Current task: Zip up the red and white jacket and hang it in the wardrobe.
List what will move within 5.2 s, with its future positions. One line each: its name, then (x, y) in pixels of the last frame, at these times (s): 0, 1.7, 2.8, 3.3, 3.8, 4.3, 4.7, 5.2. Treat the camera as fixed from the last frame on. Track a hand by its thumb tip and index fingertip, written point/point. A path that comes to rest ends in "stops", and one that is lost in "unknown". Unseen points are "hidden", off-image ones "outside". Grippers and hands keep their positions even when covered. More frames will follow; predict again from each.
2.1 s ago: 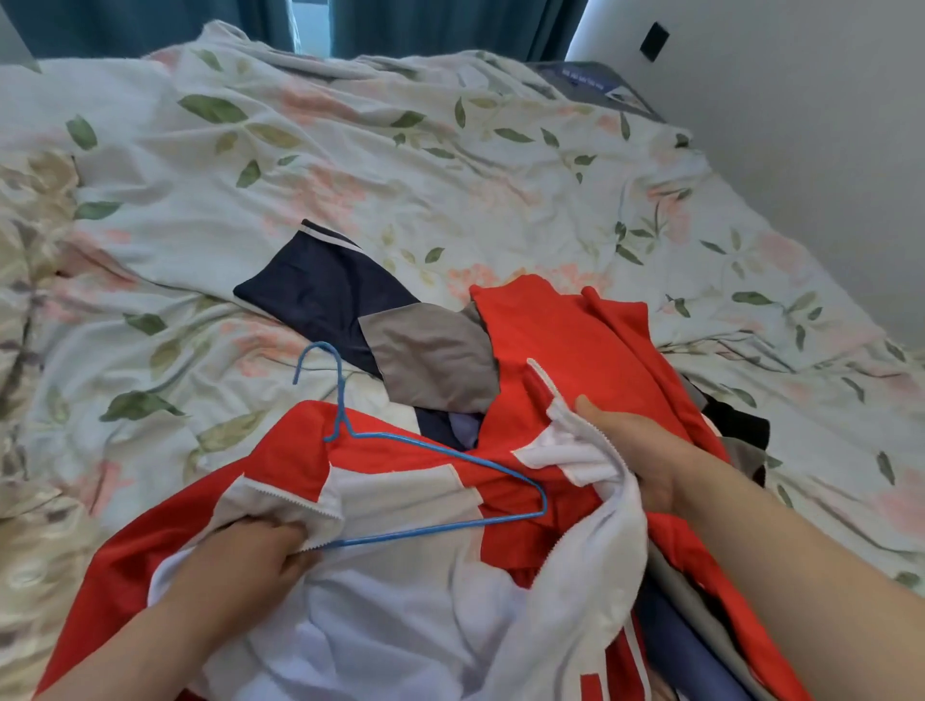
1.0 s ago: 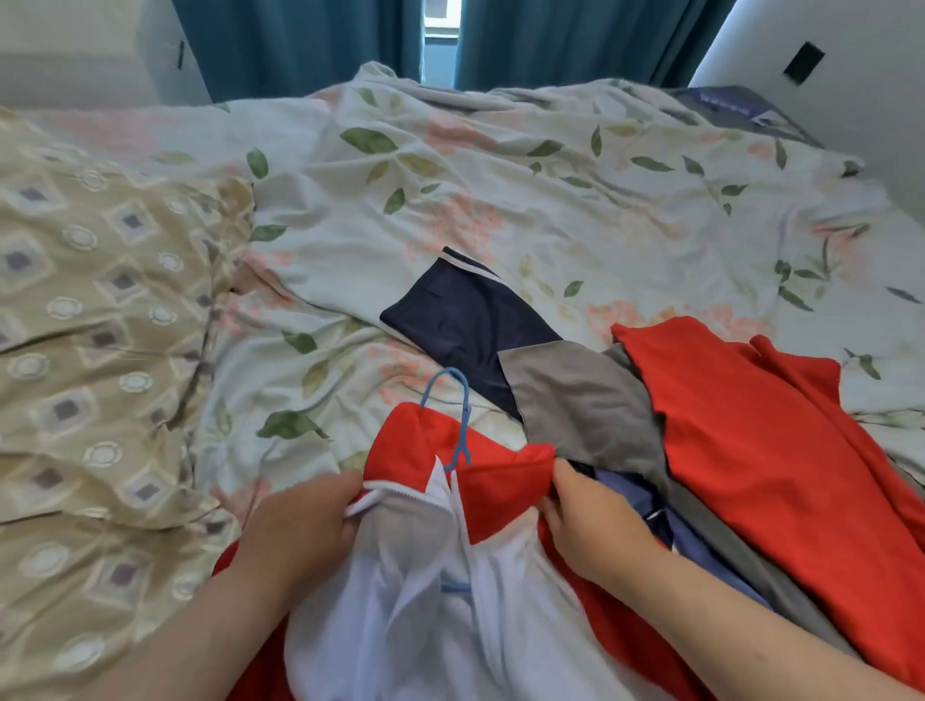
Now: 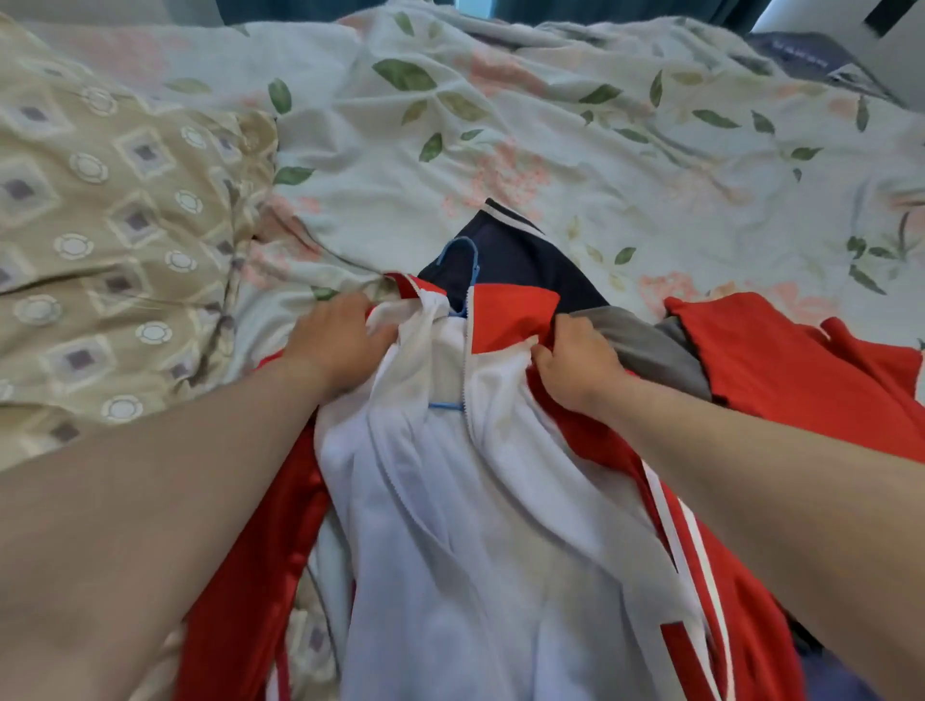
red and white zip jacket: (477, 520) (489, 650) (478, 605) (462, 584) (468, 589) outside hidden hidden
blue wire hanger: (468, 301) (495, 406) (495, 406) (490, 446) (469, 410) (652, 662) hidden hidden
left hand: (388, 324)/(366, 323) outside (551, 663)/(511, 675) (526, 647)/(498, 637) (383, 467)/(373, 468) (411, 585)/(386, 592) outside unknown
right hand: (539, 344)/(556, 328) (561, 633)/(546, 639) (518, 453)/(508, 464) (479, 416)/(471, 410) (499, 425)/(502, 424) (527, 527)/(572, 581) unknown

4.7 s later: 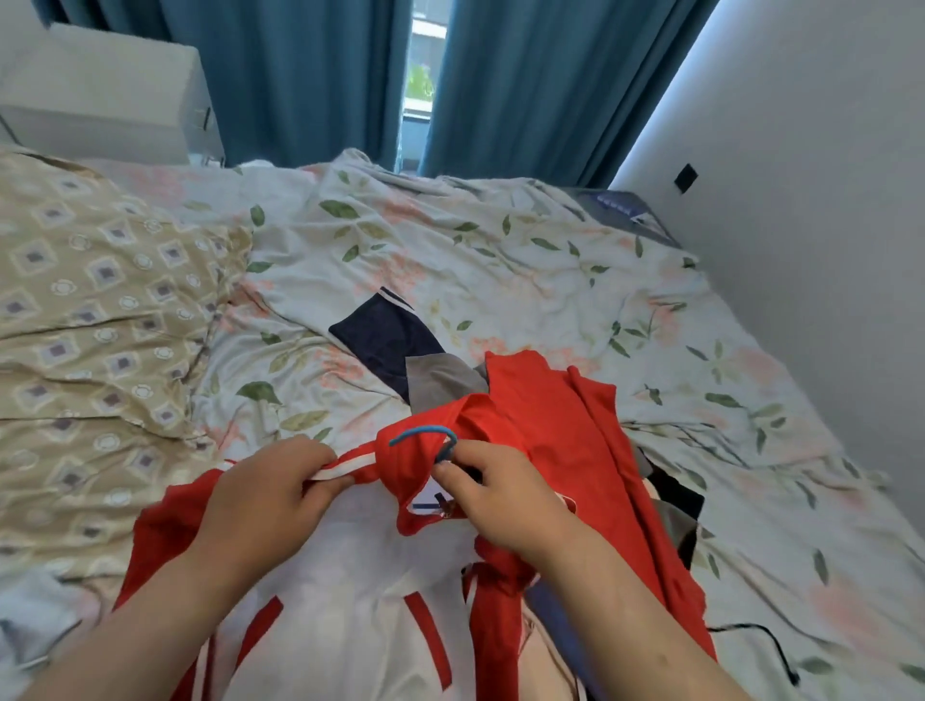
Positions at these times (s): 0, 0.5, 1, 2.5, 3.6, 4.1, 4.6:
red and white zip jacket: (361, 593) outside hidden hidden hidden hidden hidden
left hand: (351, 472)/(328, 489) (767, 693)/outside unknown
right hand: (433, 462)/(433, 487) outside unknown

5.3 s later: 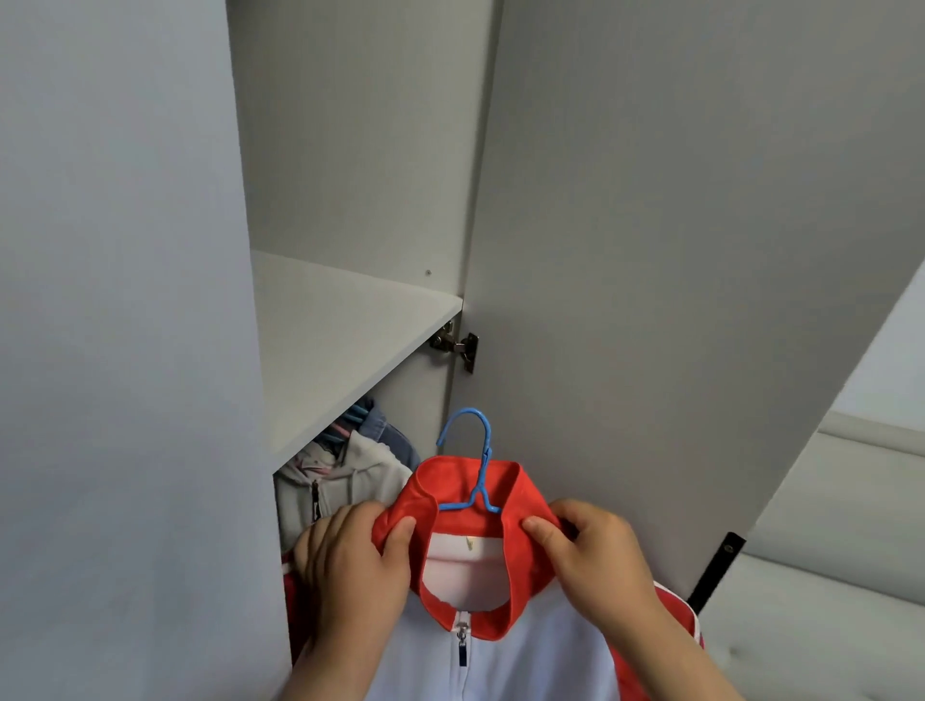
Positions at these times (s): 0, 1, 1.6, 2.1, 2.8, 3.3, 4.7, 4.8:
red and white zip jacket: (484, 658) (416, 550) (447, 685) (444, 670) (398, 547) (361, 491) (361, 522) (369, 533)
blue wire hanger: (481, 484) (409, 488) (422, 546) (381, 520) (363, 444) (326, 410) (328, 430) (333, 436)
left hand: (405, 525)/(388, 542) (354, 508)/(329, 517) (374, 585)/(356, 563) (317, 571)/(305, 597) (273, 448)/(225, 427) (237, 415)/(200, 408) (245, 423)/(198, 392) (282, 440)/(231, 411)
right hand: (526, 518)/(545, 542) (440, 531)/(443, 519) (461, 581)/(489, 594) (477, 566)/(476, 570) (424, 473)/(419, 485) (407, 417)/(400, 390) (382, 458)/(372, 455) (388, 471)/(379, 460)

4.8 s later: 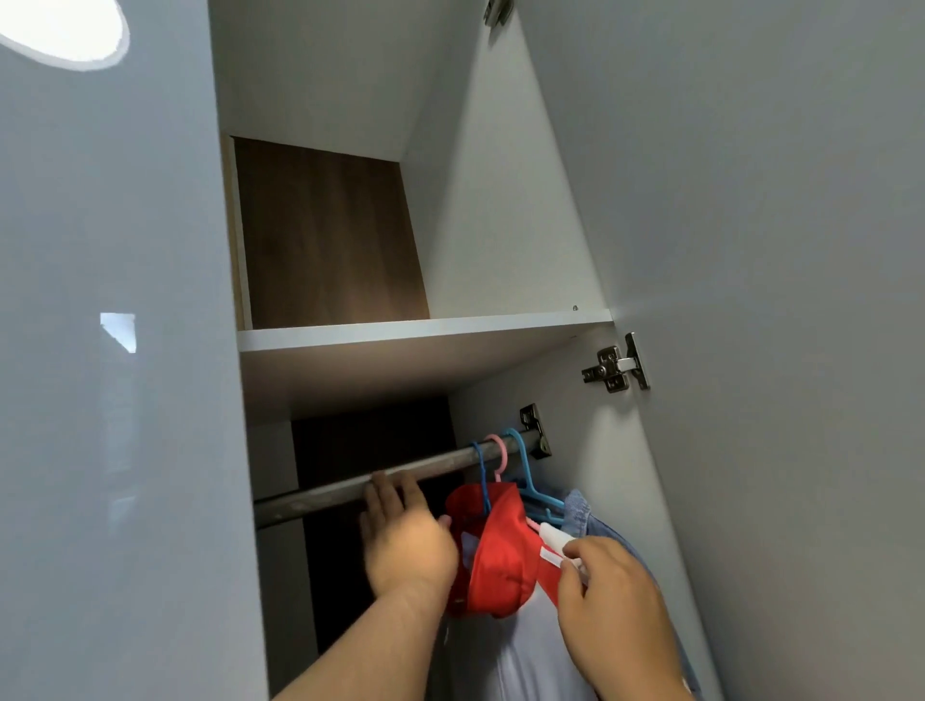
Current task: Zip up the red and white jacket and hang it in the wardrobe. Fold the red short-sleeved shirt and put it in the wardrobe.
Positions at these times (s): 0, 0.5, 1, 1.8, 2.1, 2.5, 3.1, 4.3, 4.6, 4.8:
red and white zip jacket: (520, 636) outside outside hidden hidden hidden hidden hidden hidden hidden
left hand: (443, 504)/(395, 463) outside unknown
right hand: (565, 555)/(554, 542) outside outside unknown

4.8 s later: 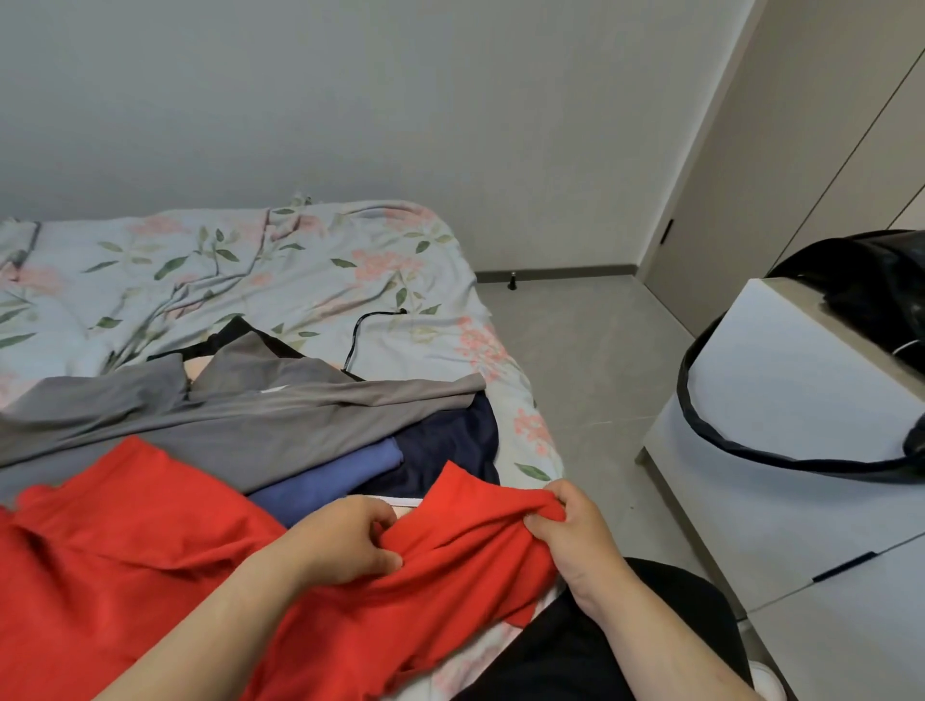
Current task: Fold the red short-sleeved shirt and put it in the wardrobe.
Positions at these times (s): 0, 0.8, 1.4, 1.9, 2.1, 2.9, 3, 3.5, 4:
red short-sleeved polo shirt: (217, 578) (223, 580) (391, 547) (408, 545) (412, 537) (563, 385) (537, 347) (431, 204) (191, 122)
left hand: (399, 560)/(391, 548) (402, 537)/(393, 517) (386, 431)/(356, 418) (461, 376)/(456, 386) (429, 392)/(449, 356) (464, 205)/(524, 160) (390, 59)/(461, 18) unknown
right hand: (527, 524)/(527, 511) (520, 517)/(513, 519) (517, 437)/(505, 405) (499, 394)/(466, 386) (526, 406)/(494, 376) outside outside unknown

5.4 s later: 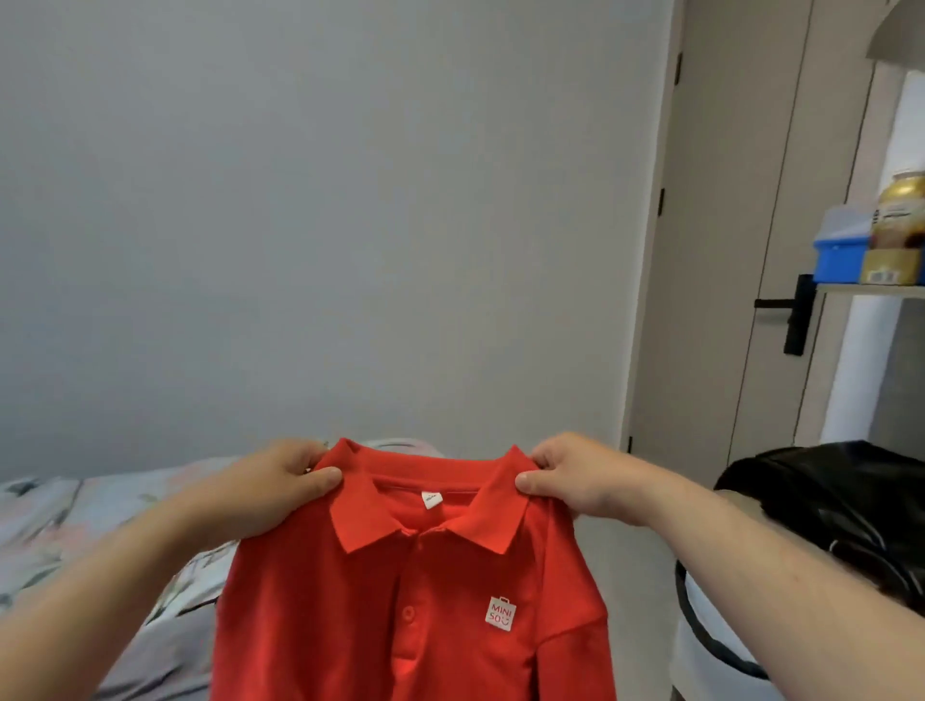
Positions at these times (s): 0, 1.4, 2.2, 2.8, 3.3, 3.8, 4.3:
red short-sleeved polo shirt: (412, 636) outside outside outside outside outside (408, 695)
left hand: (338, 475)/(341, 493) (348, 573)/(339, 577) outside outside outside (291, 689)/outside (295, 640)/(305, 656)
right hand: (516, 481)/(527, 500) (438, 563)/(442, 561) outside outside outside outside (340, 679)/(348, 632)

